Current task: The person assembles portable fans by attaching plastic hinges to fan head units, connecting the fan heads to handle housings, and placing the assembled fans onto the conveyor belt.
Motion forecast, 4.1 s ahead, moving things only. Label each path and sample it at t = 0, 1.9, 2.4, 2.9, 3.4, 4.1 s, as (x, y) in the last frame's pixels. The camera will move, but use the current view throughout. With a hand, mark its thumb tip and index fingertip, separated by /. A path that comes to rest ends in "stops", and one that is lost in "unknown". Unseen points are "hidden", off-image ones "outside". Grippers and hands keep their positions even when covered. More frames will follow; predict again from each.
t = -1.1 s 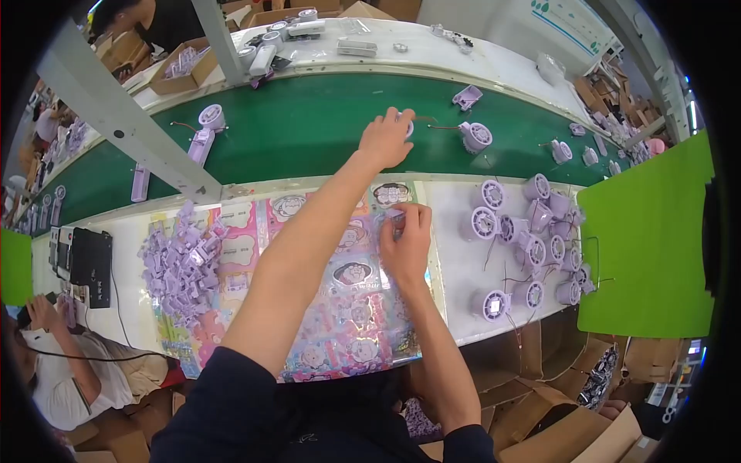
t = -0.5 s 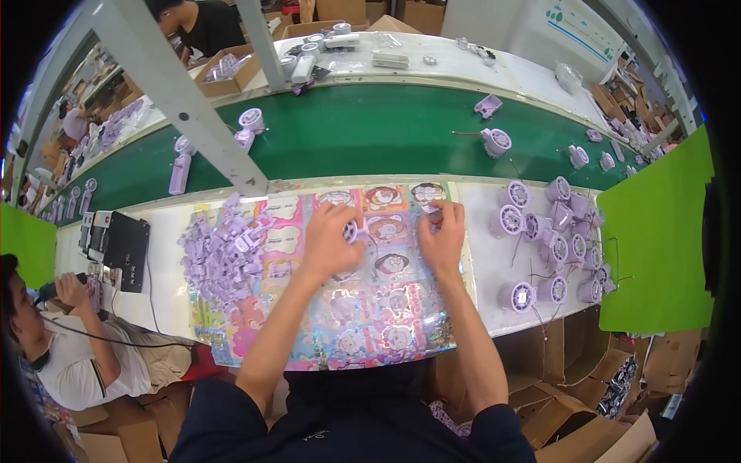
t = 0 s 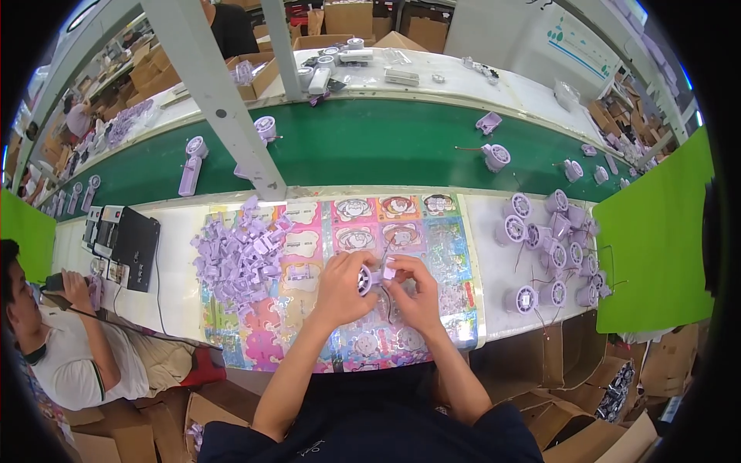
purple round fan head with wires: (364, 279) (347, 303) (338, 293) (340, 294) (334, 295) (420, 273)
purple fan handle housing: (489, 123) (489, 123) (489, 123) (430, 121) (359, 229) (361, 246)
small purple plastic hinge: (389, 271) (362, 291) (342, 279) (344, 280) (339, 277) hidden
left hand: (370, 289)/(371, 264) (353, 293)/(356, 285) (327, 281)/(329, 288) (330, 283)/(337, 283) (323, 278)/(331, 279) (369, 273)/(358, 232)
right hand: (387, 282)/(391, 264) (363, 301)/(365, 291) (445, 152)/(447, 137) (436, 138)/(443, 140) (398, 241)/(394, 236) (413, 290)/(425, 252)

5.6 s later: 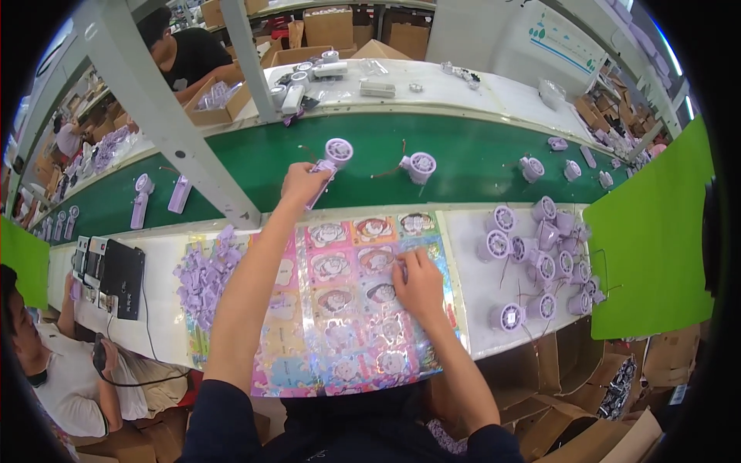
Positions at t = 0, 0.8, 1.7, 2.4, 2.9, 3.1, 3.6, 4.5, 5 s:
purple round fan head with wires: (338, 152) (275, 144) stops
purple fan handle housing: (317, 185) (202, 205) stops
purple round fan head with wires: (420, 167) (420, 167) hidden (320, 355) (322, 350) (324, 350) (321, 356) (350, 361) (477, 292)
small purple plastic hinge: (328, 167) (298, 160) stops
small purple plastic hinge: hidden hidden hidden (321, 289) (328, 322) (329, 321) (330, 333) (358, 332) (496, 281)
left hand: (330, 173)/(320, 174) (418, 167)/(416, 144) (343, 331)/(344, 325) (334, 345)/(327, 327) (335, 341)/(326, 323) (337, 342)/(331, 325) (321, 334)/(326, 331) (338, 334)/(342, 327) (328, 316)/(324, 314)
right hand: (397, 267)/(402, 261) (402, 269)/(407, 264) (399, 260)/(402, 258) (323, 299)/(327, 287) (334, 324)/(333, 311) (334, 324)/(330, 314) (335, 342)/(335, 323) (366, 335)/(367, 330) (500, 277)/(503, 277)

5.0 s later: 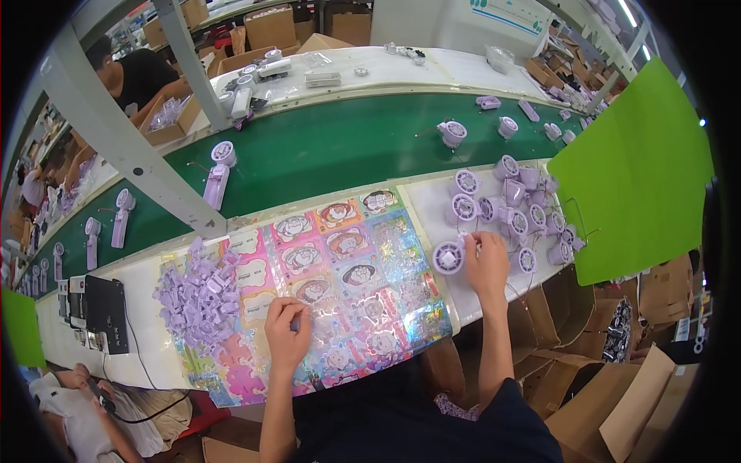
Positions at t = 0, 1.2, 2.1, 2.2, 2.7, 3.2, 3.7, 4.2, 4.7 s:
purple round fan head with wires: (453, 133) (337, 190) (278, 315) (281, 312) (284, 309) (294, 309) (295, 317) (289, 328) (288, 328)
small purple plastic hinge: hidden hidden (269, 230) (284, 231) (322, 285) (320, 285) (307, 293) (292, 306) (295, 303)
left hand: (306, 310)/(302, 308) (314, 309)/(300, 290) (314, 307)/(297, 286) (314, 306)/(294, 281) (313, 305)/(290, 282) (317, 305)/(291, 285) (320, 308)/(287, 297) (293, 310)/(290, 299) (287, 307)/(287, 309)
right hand: (469, 239)/(473, 238) (349, 208)/(357, 170) (273, 237)/(268, 228) (288, 239)/(292, 231) (318, 272)/(319, 276) (310, 269)/(315, 274) (304, 279)/(308, 278) (289, 303)/(292, 291) (297, 309)/(292, 296)

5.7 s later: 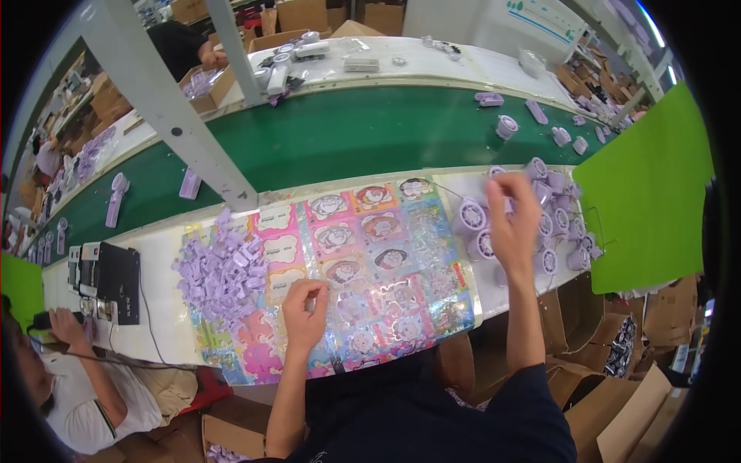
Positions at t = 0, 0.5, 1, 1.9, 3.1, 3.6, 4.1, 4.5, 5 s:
small purple plastic hinge: hidden hidden hidden hidden (316, 256) (318, 254) (331, 262) (343, 266) hidden
left hand: (324, 289)/(323, 285) (324, 288)/(323, 284) (322, 288)/(322, 285) (332, 287)/(330, 284) (331, 264)/(328, 249) (320, 264)/(316, 245) (319, 272)/(320, 246) (280, 267)/(258, 254) (300, 269)/(296, 259)

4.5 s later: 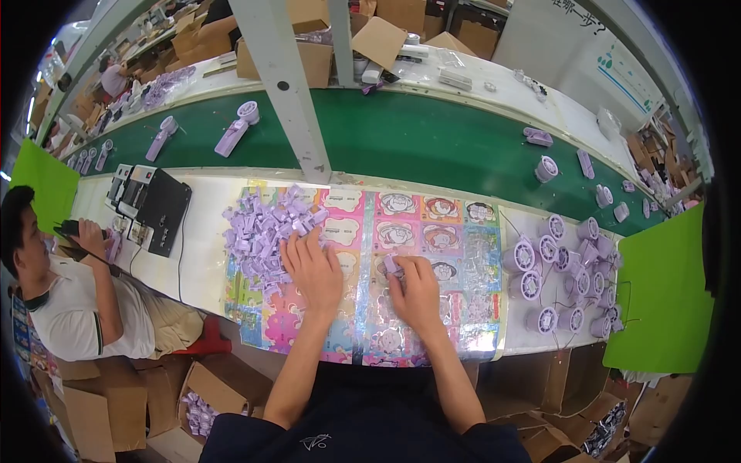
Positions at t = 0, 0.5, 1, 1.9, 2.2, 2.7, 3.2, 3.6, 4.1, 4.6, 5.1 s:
small purple plastic hinge: (391, 265) hidden hidden hidden hidden (418, 289) (407, 289) (402, 291) stops
small purple plastic hinge: hidden hidden hidden hidden hidden (382, 281) (392, 290) stops
left hand: (331, 248)/(314, 229) (350, 256)/(350, 245) (384, 272)/(384, 262) (383, 280)/(378, 268) (399, 278)/(392, 254) (387, 289)/(390, 263) (395, 305)/(396, 278) stops
right hand: (394, 276)/(398, 259) (429, 282)/(428, 274) (414, 289)/(413, 278) (419, 288)/(416, 277) (422, 288)/(420, 277) (414, 293)/(418, 279) (411, 294)/(414, 281) (415, 294)/(410, 280) (408, 300)/(406, 281) stops

